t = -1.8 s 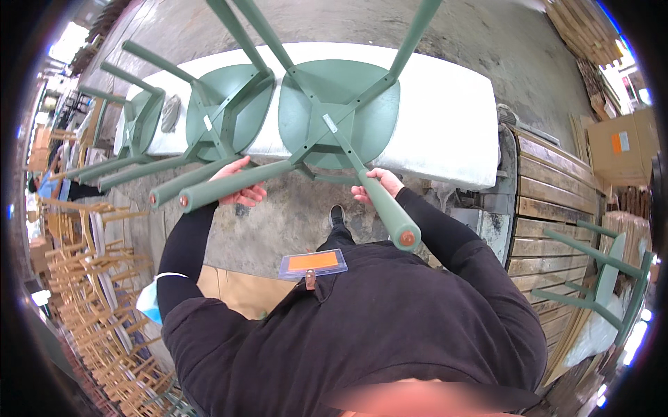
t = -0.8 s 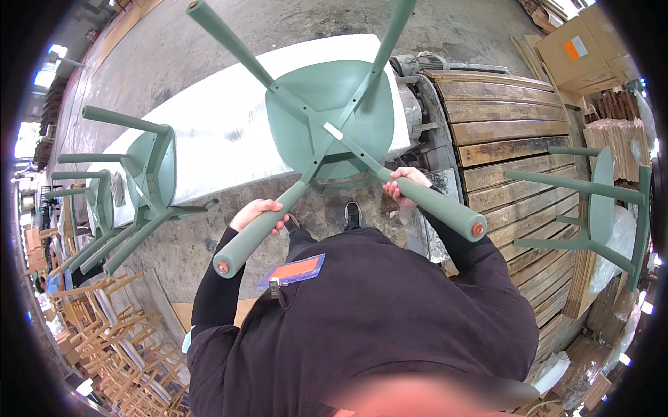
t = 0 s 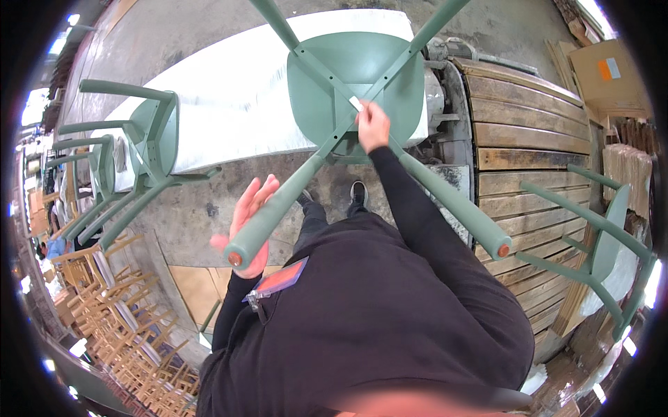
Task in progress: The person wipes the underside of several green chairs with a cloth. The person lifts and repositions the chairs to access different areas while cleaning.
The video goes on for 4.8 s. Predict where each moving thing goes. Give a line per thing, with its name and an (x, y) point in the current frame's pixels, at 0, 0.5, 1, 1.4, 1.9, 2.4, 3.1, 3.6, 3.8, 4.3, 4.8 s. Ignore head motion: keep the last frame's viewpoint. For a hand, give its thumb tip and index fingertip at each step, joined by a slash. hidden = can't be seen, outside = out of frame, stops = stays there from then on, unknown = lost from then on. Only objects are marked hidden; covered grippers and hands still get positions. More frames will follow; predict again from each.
green chair: (149, 140) (149, 140) (149, 140) (149, 140) (149, 140) (149, 140) (149, 140) (149, 140) (149, 140) (149, 152) (181, 142)
left hand: (208, 245)/(255, 178) (289, 262)/(278, 226) (288, 259)/(278, 226) (287, 258)/(275, 224) (284, 254)/(273, 219) (301, 225)/(284, 201) (175, 235)/(177, 236) (115, 233)/(126, 228) (103, 209)/(119, 209) (121, 216)/(126, 219) (141, 219)/(146, 221)
right hand: (362, 108)/(359, 104) (354, 73)/(368, 41) (346, 66)/(353, 53) (374, 37)/(375, 43) (365, 51)/(362, 49) (348, 51)/(346, 59) (345, 225)/(358, 223) (174, 180)/(186, 187) (155, 184)/(166, 202) (158, 192)/(161, 195) (205, 193)/(209, 199)

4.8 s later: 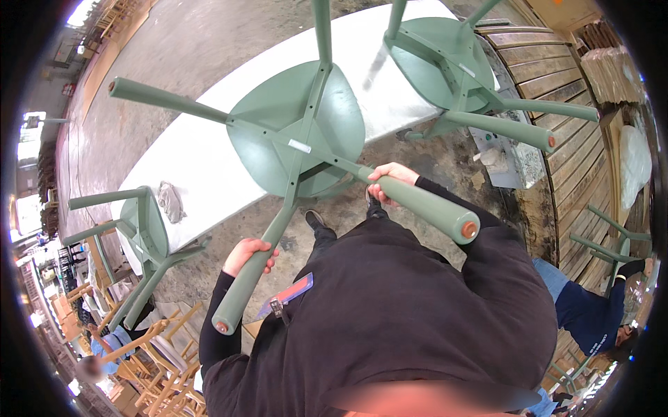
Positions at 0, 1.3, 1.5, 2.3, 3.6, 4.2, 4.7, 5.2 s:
green chair: (297, 136) (330, 105) stops
green chair: (142, 235) (142, 235) (142, 235) (142, 235) (142, 235) (145, 239) (144, 249) (195, 195)
gray cloth: (170, 201) (170, 201) (170, 201) (170, 201) (204, 266) (174, 290) (186, 285) (260, 244)
left hand: (266, 245)/(271, 248) (265, 265)/(271, 266) (238, 296)/(243, 302) (194, 308)/(197, 309) (127, 337)/(129, 329) (127, 302)/(137, 307) (128, 321)/(140, 321) (155, 290)/(173, 291)
right hand: (369, 176)/(374, 181) (386, 195)/(390, 197) (357, 217)/(361, 212) (269, 209)/(270, 205) (182, 257)/(192, 265) (157, 279)/(168, 283) (168, 272)/(170, 275) (243, 223)/(241, 231)

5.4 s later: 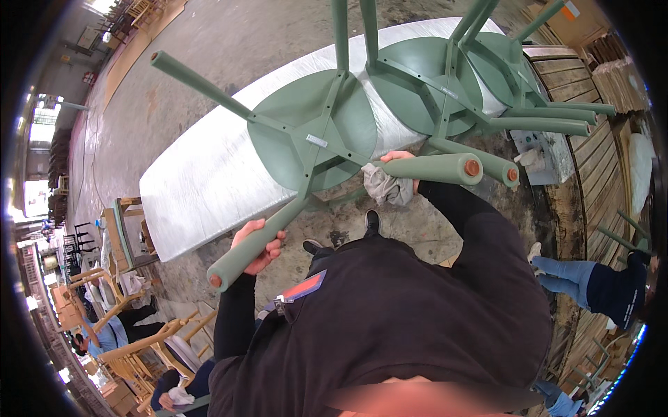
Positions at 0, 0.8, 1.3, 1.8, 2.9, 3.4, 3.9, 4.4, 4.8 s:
gray cloth: (386, 185) (289, 229) (287, 204) (288, 209) (233, 265) (237, 283) (290, 219) (337, 241) (399, 188)
left hand: (259, 219)/(281, 224) (212, 279)/(212, 225) (231, 265)/(204, 223) (243, 254)/(225, 233) (206, 275)/(179, 241) (199, 276)/(177, 240) (202, 293)/(203, 274) (331, 231)/(352, 212) (410, 194)/(397, 168)
right hand: (382, 157)/(373, 167) (332, 230)/(319, 194) (306, 215)/(285, 203) (307, 215)/(285, 203) (256, 254)/(242, 247) (247, 278)/(222, 263) (306, 216)/(302, 198) (446, 243)/(447, 228) (433, 225)/(421, 185)

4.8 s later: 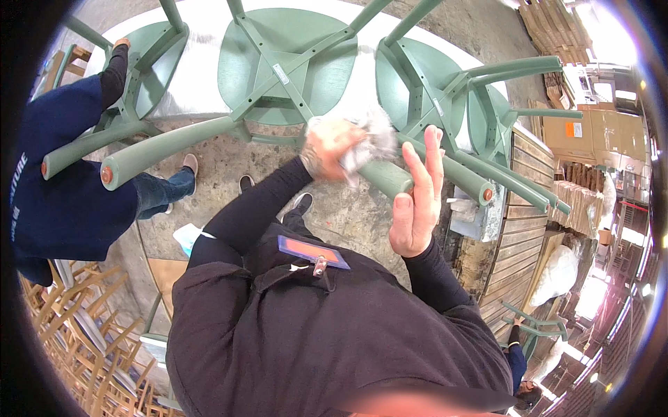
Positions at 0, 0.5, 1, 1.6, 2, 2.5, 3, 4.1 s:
gray cloth: (367, 144) (391, 182) (311, 128) outside outside outside outside outside
left hand: (358, 165)/(362, 132) (392, 190)/(416, 152) (307, 139)/(310, 119) (147, 143)/(141, 89) (141, 134)/(144, 120) (152, 144)/(148, 139) (156, 158)/(152, 146) (186, 138)/(185, 111)
right hand: (397, 196)/(404, 147) (401, 182)/(410, 138) (400, 170)/(408, 129) outside outside outside outside outside

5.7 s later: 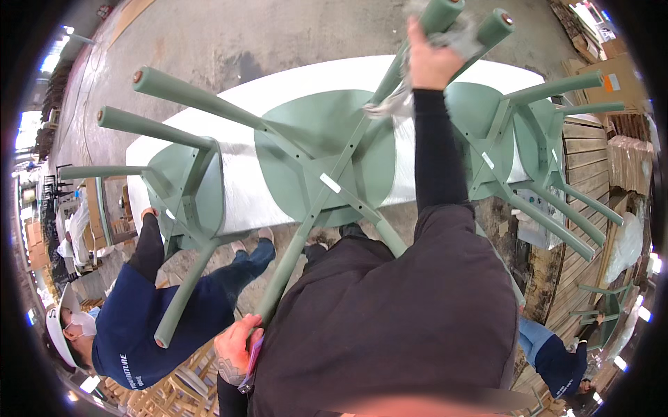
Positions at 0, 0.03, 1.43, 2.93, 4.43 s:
gray cloth: (444, 47) (463, 33) (381, 87) (205, 75) (198, 93)
left hand: (257, 330)/(255, 318) (257, 332)/(255, 320) (251, 326)/(248, 312) (273, 325)/(258, 304) (274, 327)/(256, 304)
right hand: (405, 25)/(428, 20) (417, 13)/(444, 6) (375, 86)/(393, 78) (193, 89)/(202, 64) (183, 49)/(182, 52)

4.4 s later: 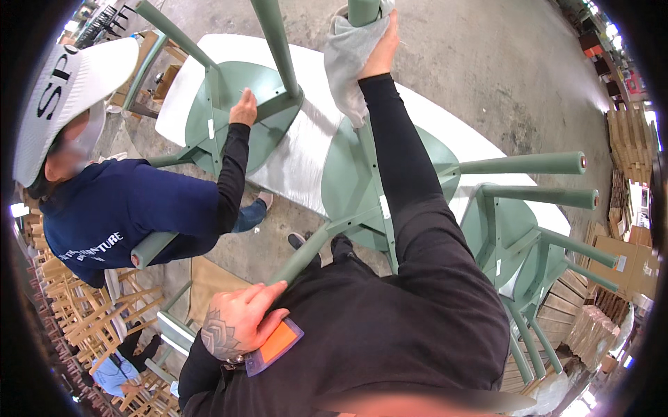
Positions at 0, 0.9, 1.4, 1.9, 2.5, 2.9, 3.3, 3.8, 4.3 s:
gray cloth: (351, 57) (352, 121) (367, 175) (206, 302) (323, 276) (343, 304) (369, 228) (377, 184) (385, 186)
left hand: (285, 315)/(282, 285) (281, 318)/(279, 283) (288, 310)/(278, 282) (258, 336)/(257, 282) (257, 361)/(249, 340) (334, 292)/(350, 275) (376, 247)/(369, 220) (411, 201)/(417, 177) (382, 204)/(403, 186)
right hand: (378, 13)/(367, 12) (356, 111)/(369, 88) (378, 173)/(382, 170) (252, 327)/(242, 287) (377, 271)/(358, 260) (351, 309)/(341, 287) (396, 323)/(405, 309) (396, 332)/(424, 323) (400, 329)/(420, 326)

